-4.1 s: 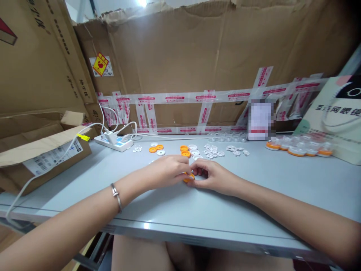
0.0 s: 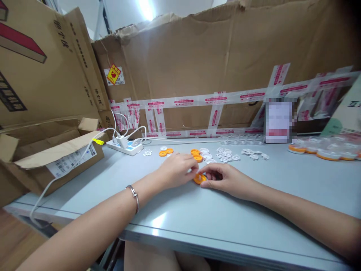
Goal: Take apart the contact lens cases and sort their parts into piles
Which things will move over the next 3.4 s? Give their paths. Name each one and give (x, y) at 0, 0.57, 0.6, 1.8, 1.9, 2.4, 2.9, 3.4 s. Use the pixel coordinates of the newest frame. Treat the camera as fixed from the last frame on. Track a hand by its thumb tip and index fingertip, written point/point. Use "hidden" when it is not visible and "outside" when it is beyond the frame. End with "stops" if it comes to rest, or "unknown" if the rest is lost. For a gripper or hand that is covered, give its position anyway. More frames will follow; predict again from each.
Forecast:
orange disc lid: (200, 178) (200, 179) (200, 179) (204, 172) (196, 165) (160, 159) (162, 157) hidden
left hand: (194, 169)/(193, 171) (141, 161)/(142, 163) (141, 161)/(143, 163) (199, 176)/(198, 177) (188, 165)/(188, 167) (155, 159)/(159, 162) (194, 178)/(207, 176) (167, 156)/(169, 159)
right hand: (200, 185)/(197, 179) (201, 184)/(198, 179) (201, 184)/(198, 179) (202, 178)/(199, 170) (203, 171)/(200, 163) (215, 151)/(212, 150) (215, 150)/(211, 150) (214, 152)/(210, 152)

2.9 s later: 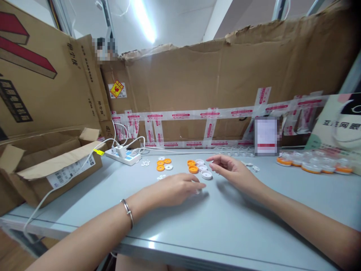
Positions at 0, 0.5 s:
left hand: (191, 189)/(202, 188) (166, 168)/(168, 170)

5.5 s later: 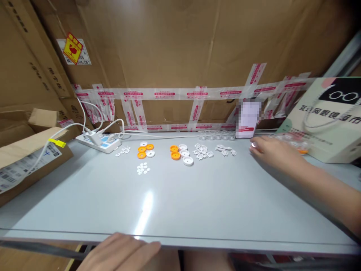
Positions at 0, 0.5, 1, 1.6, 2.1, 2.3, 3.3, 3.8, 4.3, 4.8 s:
clear plastic cup: hidden (190, 174) (190, 171) (200, 162) (195, 127) (198, 126) hidden hidden hidden hidden
orange threaded cap: hidden (190, 184) (189, 181) (189, 179) (188, 180) (188, 178) (190, 170) stops
white lens holder stem: hidden (190, 174) (190, 172) (189, 173) (188, 176) (190, 175) (190, 167) (189, 162) (187, 163) (187, 165)

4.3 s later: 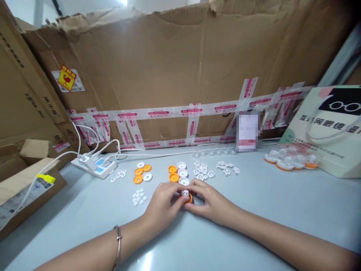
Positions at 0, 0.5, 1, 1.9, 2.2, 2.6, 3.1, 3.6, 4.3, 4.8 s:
orange threaded cap: (188, 198) (188, 200) (188, 204) (187, 203) (186, 204) stops
white lens holder stem: (185, 193) (185, 195) (186, 199) (183, 193) (174, 180) (182, 175) (181, 163) (182, 167) (187, 175) (185, 181)
white lens basket cover: hidden hidden hidden hidden hidden (188, 184) (178, 163) (179, 167) (181, 174) (183, 177)
white lens basket cover: hidden hidden hidden hidden hidden (179, 173) (183, 161) (185, 166) (186, 177) (186, 183)
left hand: (186, 197)/(190, 193) (181, 197)/(189, 195) (182, 198)/(190, 198) (179, 195)/(189, 191) (178, 185)/(178, 178) (186, 180)/(182, 177) (188, 172)/(189, 168) (182, 169)/(185, 167) (180, 178)/(181, 181) (180, 185)/(183, 187)
right hand: (185, 205)/(180, 197) (186, 207)/(182, 204) (186, 211)/(184, 207) (188, 212)/(185, 209) (189, 215)/(182, 202) (193, 187)/(186, 184) (183, 163)/(179, 167) (186, 165)/(178, 166) (185, 177)/(178, 178) (184, 183)/(179, 183)

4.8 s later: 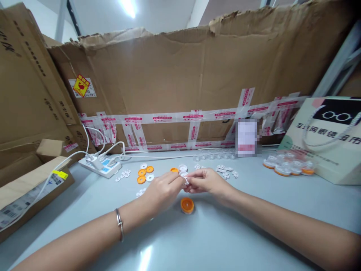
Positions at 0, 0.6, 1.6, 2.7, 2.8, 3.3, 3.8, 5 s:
white lens holder stem: (186, 181) (215, 164) (190, 201) (196, 205) (197, 204) (192, 208) (200, 193) (197, 186)
white lens basket cover: (184, 177) (199, 171) hidden hidden hidden hidden hidden hidden
white lens basket cover: (187, 182) (216, 163) hidden hidden (196, 204) (190, 206) (177, 191) (184, 193)
left hand: (182, 184)/(184, 186) (200, 176)/(201, 173) (191, 207)/(191, 201) (196, 211)/(193, 206) (196, 212)/(196, 206) (197, 216)/(194, 205) (177, 194)/(178, 194) (190, 203)/(184, 185)
right hand: (185, 182)/(181, 183) (219, 164)/(220, 165) (192, 209)/(189, 204) (194, 205)/(191, 205) (194, 204)/(192, 204) (191, 215)/(192, 209) (200, 189)/(202, 188) (198, 186)/(197, 184)

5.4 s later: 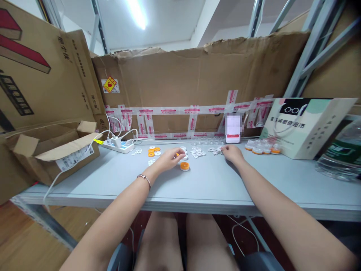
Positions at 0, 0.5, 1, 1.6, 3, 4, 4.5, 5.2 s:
orange threaded cap: (184, 166) (184, 166) (185, 166) (187, 158) (178, 154) stops
left hand: (185, 155)/(185, 157) (187, 175)/(182, 164) (187, 173)/(183, 167) (185, 173)/(185, 166) (177, 160)/(176, 156) (184, 169)/(183, 167) (182, 169)/(182, 169) (155, 160)/(157, 160)
right hand: (222, 148)/(221, 151) (213, 141)/(213, 146) (185, 172)/(186, 166) (187, 160)/(187, 159) (187, 166)/(186, 162) (184, 173)/(185, 166) stops

